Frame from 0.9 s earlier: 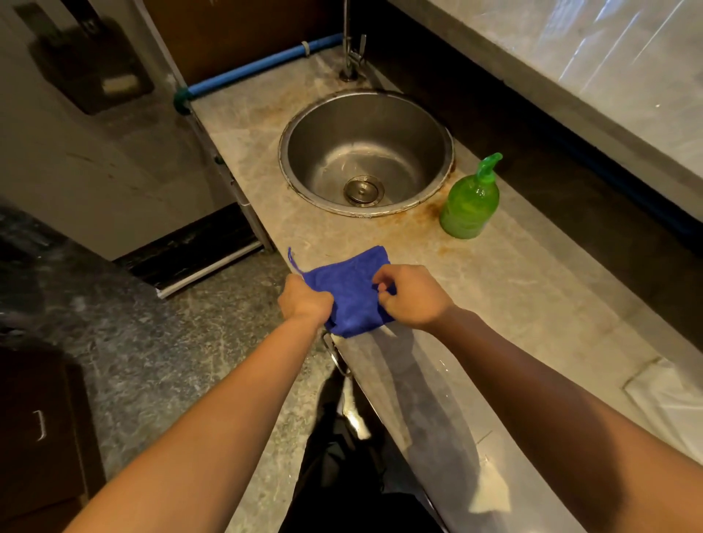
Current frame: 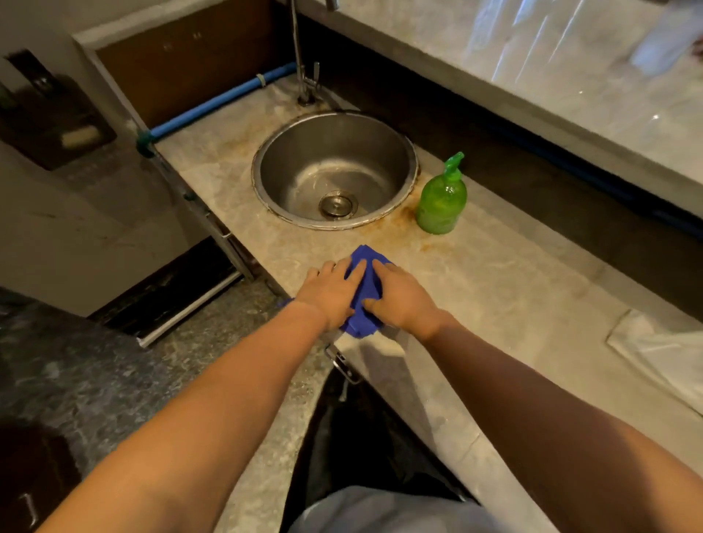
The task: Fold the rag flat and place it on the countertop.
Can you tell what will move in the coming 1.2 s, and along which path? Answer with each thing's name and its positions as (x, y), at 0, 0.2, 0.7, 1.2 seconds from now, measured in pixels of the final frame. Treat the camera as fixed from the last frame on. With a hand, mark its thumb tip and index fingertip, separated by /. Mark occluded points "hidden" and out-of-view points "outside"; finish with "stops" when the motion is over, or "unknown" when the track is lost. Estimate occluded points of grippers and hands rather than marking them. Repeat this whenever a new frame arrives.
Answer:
blue rag: (362, 290) (367, 288) (376, 266) (379, 262)
left hand: (356, 305)/(363, 259) (357, 310)/(368, 260) (357, 285)/(381, 236) (362, 286)/(382, 233)
right hand: (362, 300)/(376, 258) (347, 307)/(391, 266) (353, 289)/(408, 250) (356, 286)/(409, 245)

